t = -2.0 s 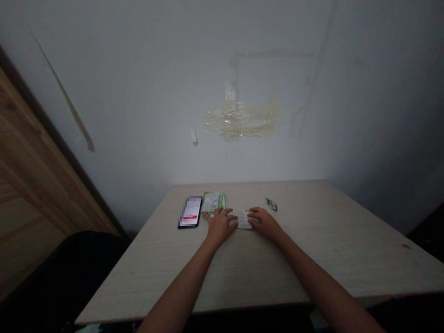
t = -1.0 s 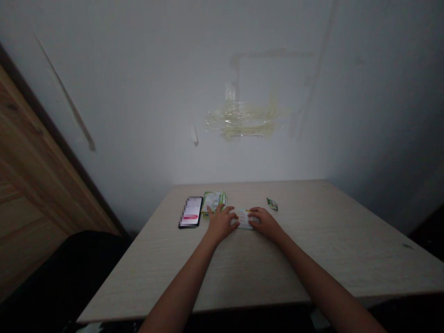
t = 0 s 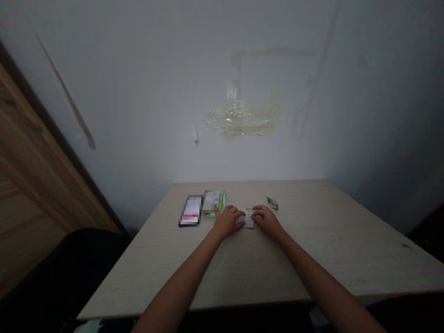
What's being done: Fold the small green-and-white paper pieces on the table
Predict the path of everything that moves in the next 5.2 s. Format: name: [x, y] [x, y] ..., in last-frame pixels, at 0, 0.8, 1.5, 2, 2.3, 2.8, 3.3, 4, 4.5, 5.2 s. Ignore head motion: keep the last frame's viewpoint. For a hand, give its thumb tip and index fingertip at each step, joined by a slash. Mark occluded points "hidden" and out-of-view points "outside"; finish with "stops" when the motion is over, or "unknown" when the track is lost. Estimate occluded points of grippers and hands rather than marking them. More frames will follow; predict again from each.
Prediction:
right hand: [253, 218]/[251, 218] [255, 216]/[253, 217] [255, 213]/[251, 212] [255, 211]/[252, 209] [255, 211]/[252, 209] [254, 214]/[252, 214] [254, 218]/[252, 214] [255, 227]/[252, 214] [255, 229]/[252, 215] [254, 219]/[253, 219]

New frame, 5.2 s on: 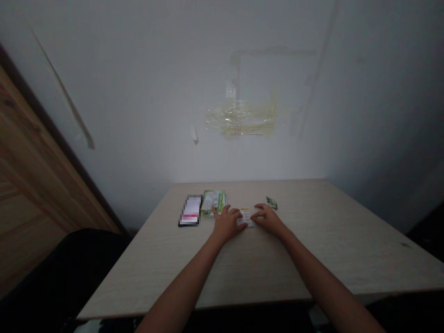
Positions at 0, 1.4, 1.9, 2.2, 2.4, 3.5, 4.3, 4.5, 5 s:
right hand: [254, 218]/[253, 219] [252, 213]/[249, 207] [251, 214]/[250, 212] [251, 215]/[250, 212] [252, 217]/[250, 212] [253, 227]/[250, 214] [254, 218]/[251, 218] [253, 215]/[250, 215] [251, 211]/[249, 209]

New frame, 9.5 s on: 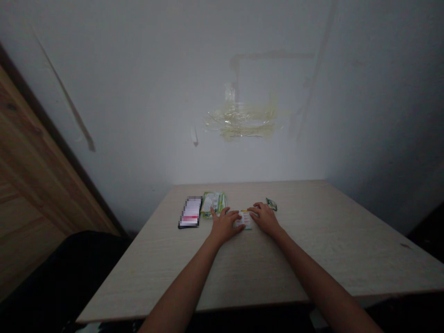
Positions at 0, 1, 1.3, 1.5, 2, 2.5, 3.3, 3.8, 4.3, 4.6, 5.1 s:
right hand: [251, 214]/[248, 209] [251, 220]/[249, 213] [252, 226]/[249, 213] [252, 229]/[249, 214] [253, 225]/[250, 218] [253, 219]/[251, 219] [252, 215]/[249, 210] [251, 217]/[249, 212] [251, 220]/[249, 213] [252, 225]/[250, 214] [253, 228]/[250, 216]

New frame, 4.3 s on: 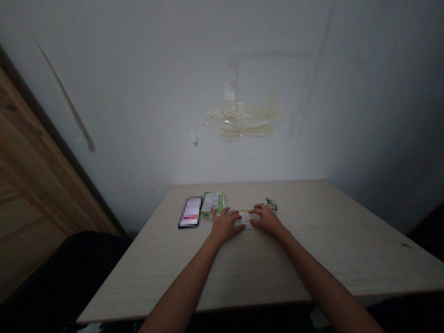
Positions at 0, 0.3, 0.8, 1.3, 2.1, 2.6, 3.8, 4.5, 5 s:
right hand: [251, 220]/[249, 212] [252, 225]/[250, 213] [253, 228]/[250, 216] [254, 219]/[251, 219] [252, 214]/[249, 210] [251, 216]/[249, 210] [253, 228]/[248, 215] [252, 225]/[248, 222] [248, 225]/[246, 223]

